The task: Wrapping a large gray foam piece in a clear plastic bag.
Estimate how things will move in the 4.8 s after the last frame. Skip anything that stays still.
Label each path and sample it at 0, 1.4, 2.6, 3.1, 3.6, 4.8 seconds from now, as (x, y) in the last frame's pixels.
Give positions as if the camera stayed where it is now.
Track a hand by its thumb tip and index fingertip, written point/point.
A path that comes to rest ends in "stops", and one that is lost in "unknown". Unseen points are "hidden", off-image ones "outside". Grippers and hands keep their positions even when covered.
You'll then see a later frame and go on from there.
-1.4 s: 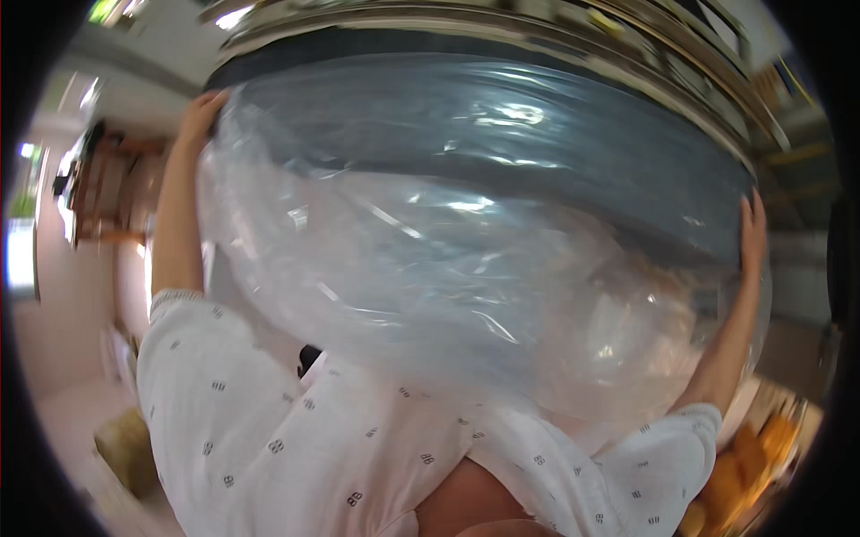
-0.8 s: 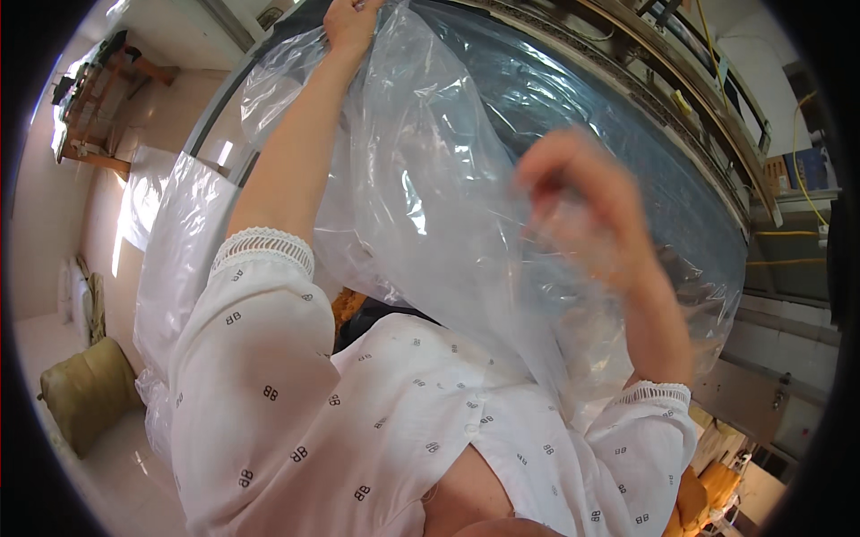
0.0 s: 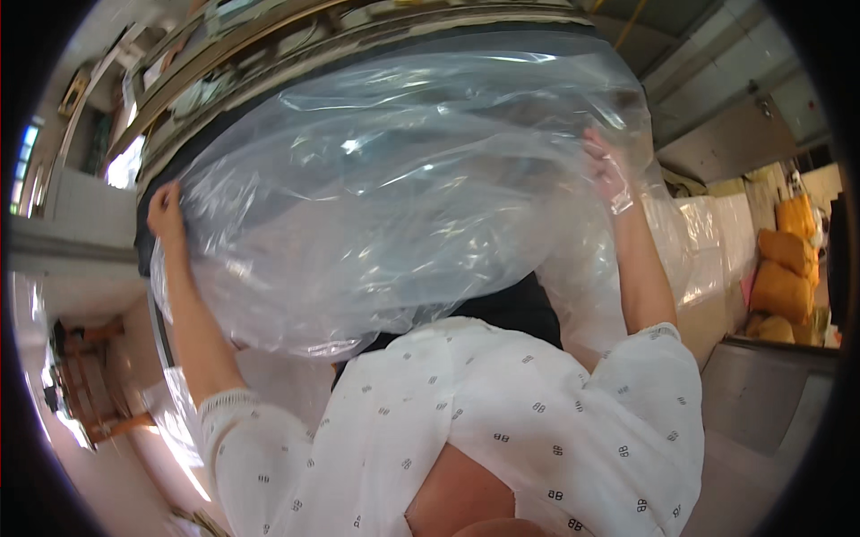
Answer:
large clear plastic bag: (396, 201) (400, 206) (372, 151) (370, 144) (372, 138) (467, 195)
left hand: (178, 185)/(174, 185) (117, 307)/(118, 305) (160, 148)/(158, 152) (143, 166)/(147, 169) (140, 177)/(136, 181) (428, 87)/(433, 70)
right hand: (604, 131)/(586, 135) (507, 64)/(510, 60) (514, 11)/(521, 12) (534, 1)/(543, 10) (527, 3)/(532, 12) (496, 129)/(490, 102)

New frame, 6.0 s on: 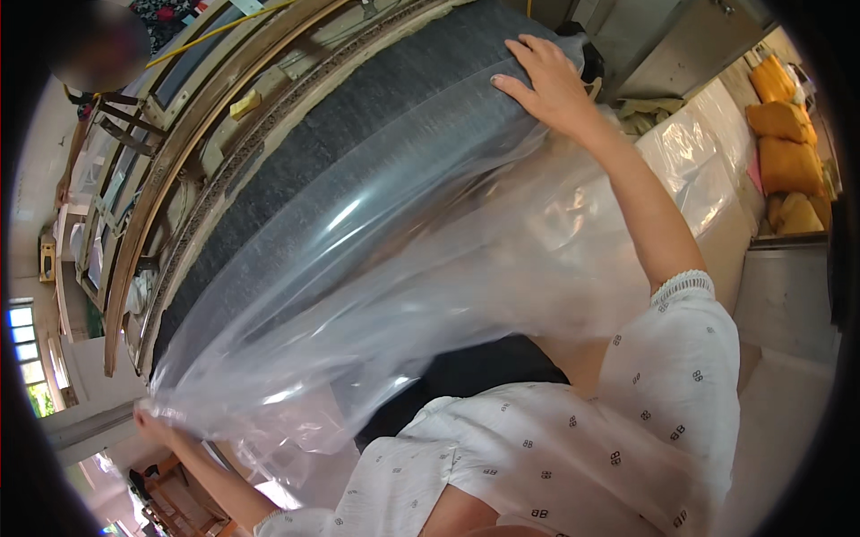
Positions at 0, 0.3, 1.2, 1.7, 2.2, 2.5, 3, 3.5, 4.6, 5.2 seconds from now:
large clear plastic bag: (390, 255) (386, 268) (387, 268) (315, 327) (242, 402) (269, 387) (380, 329) (353, 256) (336, 316) (244, 350)
left hand: (142, 404)/(139, 402) (155, 393)/(152, 392) (164, 430)/(162, 432) (149, 390)/(150, 392) (145, 373)/(148, 376) (147, 366)/(149, 366) (147, 376)/(147, 380) (161, 439)/(158, 443) (182, 510)/(180, 507) (148, 485)/(144, 478)
right hand: (505, 79)/(515, 45) (559, 44)/(560, 29) (500, 25)/(510, 14) (286, 39)/(288, 36) (261, 467)/(271, 459) unknown

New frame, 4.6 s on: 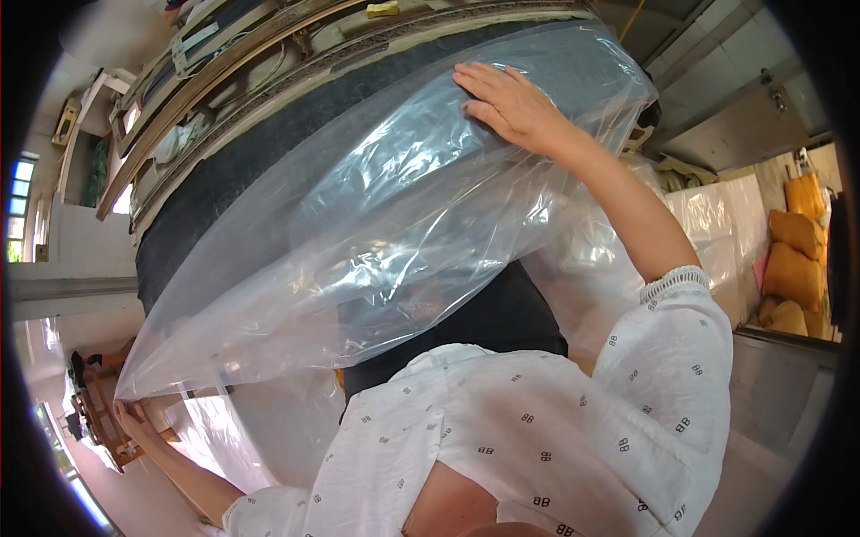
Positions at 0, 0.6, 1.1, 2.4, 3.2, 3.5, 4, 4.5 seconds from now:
large clear plastic bag: (376, 228) (296, 205) (321, 194) (332, 178) (426, 177) (404, 189) (400, 230) (340, 183)
left hand: (116, 402)/(115, 399) (91, 359)/(89, 351) (140, 217)/(143, 218) (134, 231)/(138, 231) (268, 193)/(264, 192) (215, 276)/(213, 283) (230, 406)/(225, 402) (136, 268)/(140, 266)
right hand: (476, 103)/(464, 73) outside (576, 2)/(579, 4) (601, 4)/(607, 7) (547, 39)/(570, 28) (511, 71)/(517, 38) (464, 64)/(458, 51) outside

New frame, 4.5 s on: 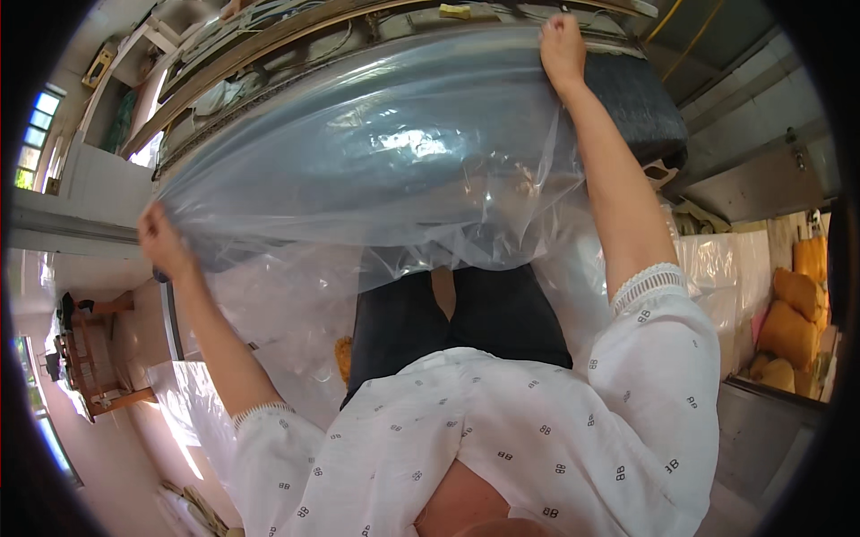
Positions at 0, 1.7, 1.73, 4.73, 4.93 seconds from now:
large clear plastic bag: (390, 168) (405, 152) (409, 150) (364, 214) (462, 214)
left hand: (157, 212)/(160, 212) (184, 182)/(174, 178) (189, 181)/(173, 174) unknown
right hand: (544, 19)/(548, 20) (543, 64)/(544, 68) (546, 64)/(547, 69) (599, 284)/(600, 280) (711, 251)/(710, 250)

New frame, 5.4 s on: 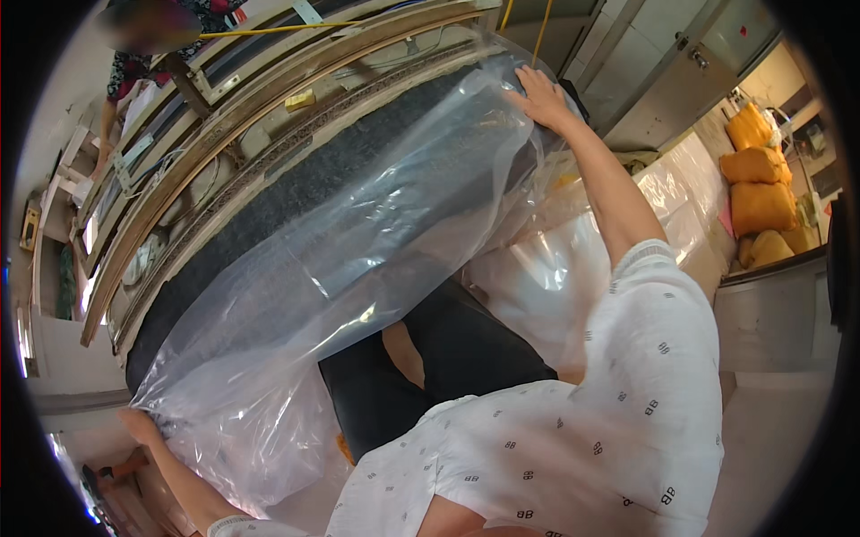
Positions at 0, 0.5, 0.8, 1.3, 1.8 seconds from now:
large clear plastic bag: (343, 262) (331, 246) (347, 239) (356, 212) (372, 203)
left hand: (130, 420)/(126, 419) (110, 394)/(104, 391) (233, 294)/(227, 268) (229, 237)/(224, 216) (227, 232)/(221, 212)
right hand: (501, 87)/(513, 64) (504, 85)/(510, 71) (521, 67)/(514, 68) (551, 245)/(558, 256) (627, 296)/(628, 298)

